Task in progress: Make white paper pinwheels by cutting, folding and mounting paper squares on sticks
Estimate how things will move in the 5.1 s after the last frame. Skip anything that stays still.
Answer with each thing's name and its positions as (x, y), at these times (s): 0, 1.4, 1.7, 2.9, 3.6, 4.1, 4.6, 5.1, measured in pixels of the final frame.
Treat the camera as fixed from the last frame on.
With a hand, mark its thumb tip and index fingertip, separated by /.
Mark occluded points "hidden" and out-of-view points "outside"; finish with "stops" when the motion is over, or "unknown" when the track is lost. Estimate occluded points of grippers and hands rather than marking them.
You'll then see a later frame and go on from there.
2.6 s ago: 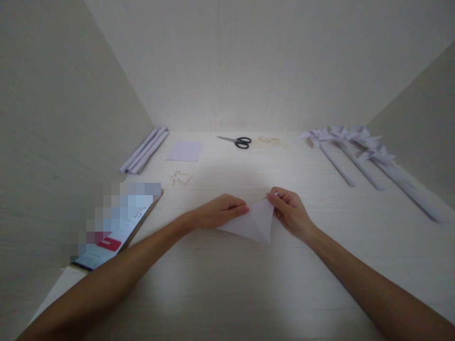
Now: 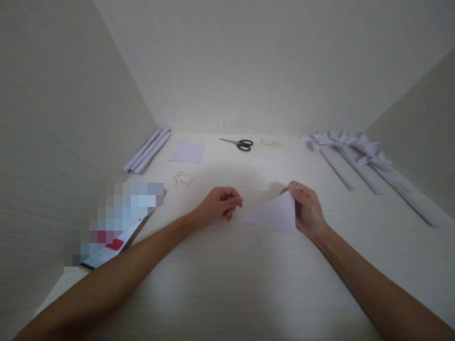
white creased paper square: (277, 217) (262, 227) (266, 220) (265, 220) (264, 218) (262, 214) (255, 243) (262, 232)
left hand: (246, 203)/(239, 208) (252, 202)/(243, 207) (254, 206)/(242, 218) (257, 206)/(253, 217) (258, 207)/(254, 218) (253, 206)/(250, 218) (262, 210)/(254, 222) (252, 211)/(243, 222)
right hand: (290, 185)/(294, 197) (273, 195)/(277, 206) (276, 192)/(280, 203) (275, 192)/(278, 204) (267, 197)/(268, 199) (286, 184)/(284, 193) (259, 204)/(272, 217) unknown

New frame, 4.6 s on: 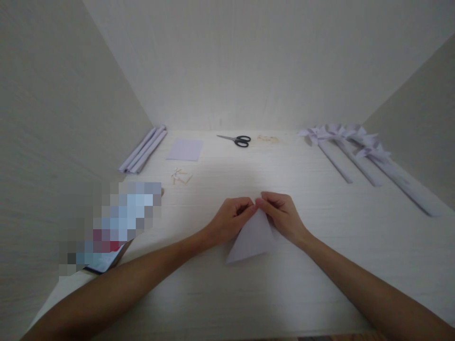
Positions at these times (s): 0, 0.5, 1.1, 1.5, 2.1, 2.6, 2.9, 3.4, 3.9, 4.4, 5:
white creased paper square: (253, 240) (259, 228) (266, 215) (266, 218) (265, 216) (286, 181) (255, 192) (250, 187) (246, 183) (248, 197) (236, 189)
left hand: (259, 206)/(251, 219) (249, 207)/(241, 219) (256, 206)/(250, 217) (258, 206)/(253, 216) (256, 206)/(250, 216) (247, 204)/(243, 212) (248, 193)/(252, 206) (247, 194)/(242, 209) (246, 194)/(243, 204) (252, 212)/(248, 214) (246, 202)/(242, 210)

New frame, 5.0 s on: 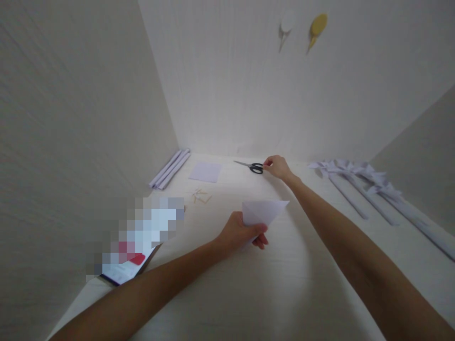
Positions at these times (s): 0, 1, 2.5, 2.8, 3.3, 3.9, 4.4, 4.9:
black-handled scissors: (251, 167) (286, 167) (300, 248) stops
left hand: (268, 226)/(264, 235) (262, 215)/(260, 228) (263, 219)/(260, 225) (263, 220)/(260, 226) (263, 220)/(261, 227) (264, 220)/(261, 228) (264, 221)/(261, 228) (265, 218)/(266, 226)
right hand: (264, 167)/(263, 168) (281, 171)/(280, 180) (304, 257)/(312, 263) (305, 257)/(311, 264) (305, 258)/(312, 264) (305, 257)/(312, 264) (306, 258)/(313, 265) (304, 256)/(306, 263)

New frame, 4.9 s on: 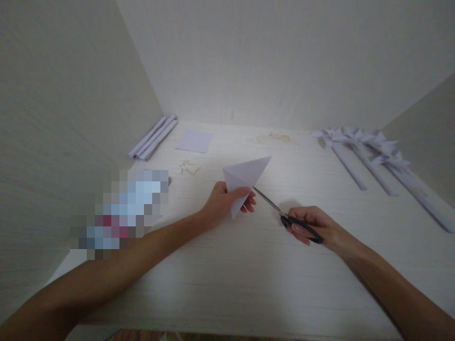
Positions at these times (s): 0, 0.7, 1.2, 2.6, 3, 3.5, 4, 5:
black-handled scissors: (286, 218) (284, 218) (284, 218) (284, 217) (284, 218) (295, 203) (299, 171) (289, 158)
left hand: (252, 189)/(253, 197) (251, 187)/(252, 195) (252, 188)/(253, 196) (252, 189)/(254, 197) (251, 188)/(253, 195) (249, 185)/(252, 186) (246, 185)/(249, 188) (247, 184)/(249, 183)
right hand: (290, 227)/(293, 233) (288, 225)/(293, 234) (289, 225)/(295, 234) (288, 226)/(297, 235) (290, 226)/(297, 235) (303, 214)/(301, 220) (302, 176)/(302, 187) (291, 162)/(292, 172)

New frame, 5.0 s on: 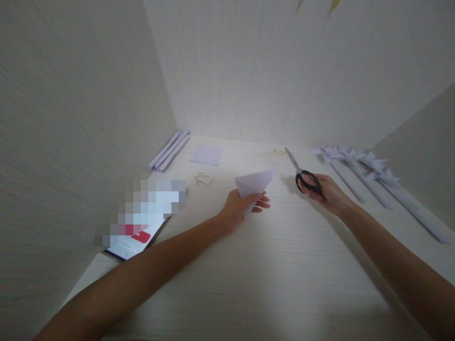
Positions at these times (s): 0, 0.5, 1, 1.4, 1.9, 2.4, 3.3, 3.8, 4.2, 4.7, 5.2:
white creased paper square: (252, 186) (253, 184) (253, 185) (253, 186) (252, 185) (256, 186) (272, 193) (274, 198) (276, 200) (273, 206) (273, 209)
black-handled scissors: (299, 172) (290, 158) (275, 153) (267, 150) stops
left hand: (263, 195)/(264, 195) (262, 194)/(264, 195) (262, 192)/(263, 196) (259, 190)/(263, 197) (258, 187)/(262, 196) (267, 197)/(266, 196) (274, 202)/(270, 214) (267, 190)/(272, 214) (273, 196)/(276, 211) (256, 181)/(264, 201) (265, 194)/(262, 199)
right hand: (301, 176)/(301, 185) (285, 159)/(291, 169) (280, 157)/(282, 156) (274, 153)/(274, 154) (275, 155)/(271, 154) (282, 172)/(279, 169) (289, 191)/(289, 203) (293, 190)/(290, 203) (294, 191)/(285, 191) (288, 204)/(287, 202) (286, 195)/(281, 199)

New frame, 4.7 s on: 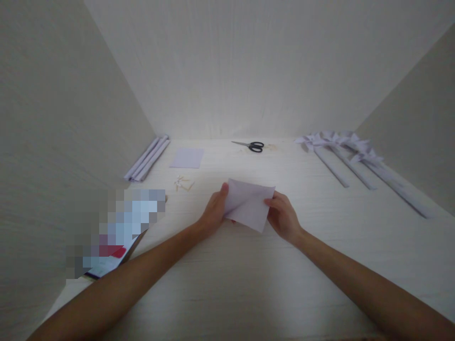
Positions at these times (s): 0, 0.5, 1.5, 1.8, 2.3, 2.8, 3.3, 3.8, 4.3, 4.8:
white creased paper square: (248, 205) (249, 207) (249, 204) (246, 204) (243, 203) (241, 202) (241, 200) (239, 199) (243, 202) (250, 194)
black-handled scissors: (250, 145) (250, 145) (250, 145) (250, 145) (250, 145) (249, 146) (256, 141) (280, 189) (275, 197) (283, 196)
left hand: (229, 181)/(242, 200) (239, 193)/(239, 198) (249, 205)/(243, 193) (247, 206)/(241, 194) (245, 204)/(240, 193) (244, 201)/(240, 192) (243, 200)/(239, 191) (242, 197)/(237, 188) (244, 200)/(240, 190) (243, 198)/(242, 200)
right hand: (263, 200)/(261, 198) (260, 192)/(257, 196) (260, 193)/(255, 199) (266, 187)/(259, 190) (263, 147)/(261, 149) (256, 147)/(256, 146) (259, 148)/(260, 152) (274, 195)/(268, 196) (260, 213)/(267, 214) (263, 208)/(272, 213)

